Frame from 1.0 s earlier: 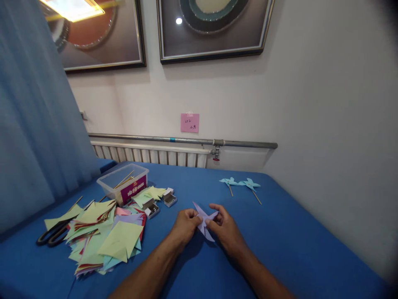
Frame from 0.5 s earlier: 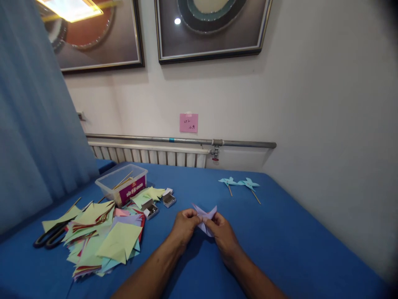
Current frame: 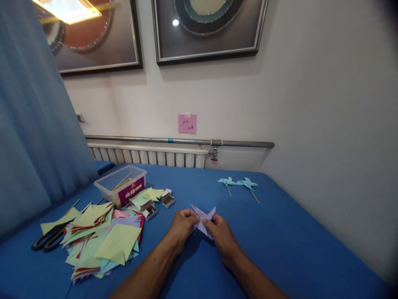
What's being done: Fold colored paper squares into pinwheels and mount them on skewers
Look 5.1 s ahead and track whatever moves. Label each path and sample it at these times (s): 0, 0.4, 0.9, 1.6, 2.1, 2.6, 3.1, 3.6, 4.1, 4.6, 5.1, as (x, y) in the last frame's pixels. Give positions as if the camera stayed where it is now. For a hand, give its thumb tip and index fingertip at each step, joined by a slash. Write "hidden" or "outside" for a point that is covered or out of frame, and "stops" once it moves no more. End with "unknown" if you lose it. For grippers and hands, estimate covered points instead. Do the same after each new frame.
small metal pin: hidden hidden hidden hidden hidden hidden hidden hidden (180, 219) (187, 219) (194, 218)
left hand: (202, 216)/(197, 219) (199, 215)/(196, 219) (148, 208)/(149, 209) (151, 205)/(150, 209) (149, 207)/(150, 206) (150, 210)/(151, 211) (150, 208)/(150, 210) (171, 215)/(172, 218) (174, 218)/(179, 220) (177, 217)/(178, 221) (180, 215)/(184, 219)

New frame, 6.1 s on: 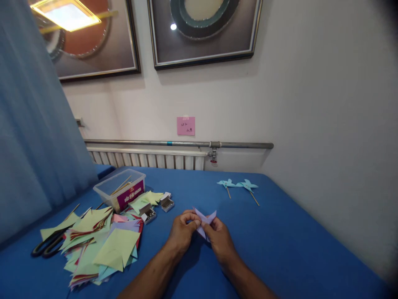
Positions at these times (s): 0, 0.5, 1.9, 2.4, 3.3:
left hand: (199, 220)/(201, 223) (199, 222)/(200, 224) (199, 221)/(195, 222) (202, 219)/(194, 209) (202, 225)/(196, 225)

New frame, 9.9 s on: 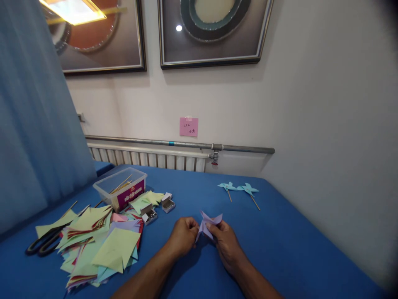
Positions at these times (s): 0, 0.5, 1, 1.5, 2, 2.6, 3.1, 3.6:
purple paper pinwheel: (208, 224) (208, 224) (207, 223) (208, 222) (208, 222) (208, 222) (192, 204) (188, 201)
wooden skewer: hidden hidden hidden hidden hidden (188, 248) (192, 234) (192, 228)
left hand: (197, 227)/(199, 231) (197, 227)/(198, 231) (195, 228)/(197, 232) (195, 228)/(198, 231) (195, 228)/(198, 232) (197, 234)/(198, 235) (194, 218)/(190, 220) (193, 213)/(188, 217)
right hand: (205, 222)/(205, 220) (205, 222)/(205, 220) (204, 220)/(203, 219) (204, 219)/(204, 217) (204, 219)/(205, 217) (204, 220)/(205, 215) (199, 227)/(201, 235) (194, 238)/(195, 245)

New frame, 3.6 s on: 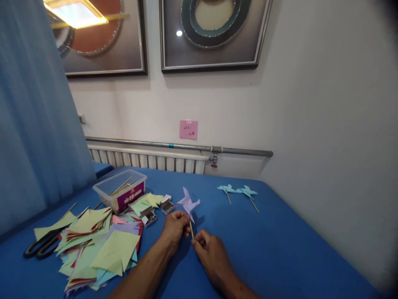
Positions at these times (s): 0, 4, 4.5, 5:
purple paper pinwheel: (188, 203) (210, 185) stops
wooden skewer: (192, 230) (211, 195) stops
yellow-green paper square: (116, 251) (114, 223) (192, 213) (193, 218)
left hand: (193, 216)/(187, 219) (113, 227)/(116, 231) (187, 205)/(184, 211) (186, 210)/(182, 214)

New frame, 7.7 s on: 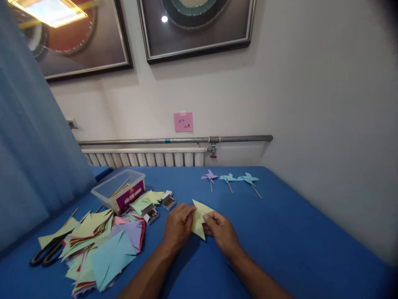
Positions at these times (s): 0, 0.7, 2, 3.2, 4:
left hand: (190, 211)/(199, 211) (194, 214)/(199, 215) (199, 220)/(205, 219) (182, 198)/(184, 214) (196, 211)/(188, 214)
right hand: (201, 213)/(204, 221) (200, 213)/(201, 222) (203, 213)/(205, 223) (205, 234)/(188, 220) (202, 214)/(200, 224)

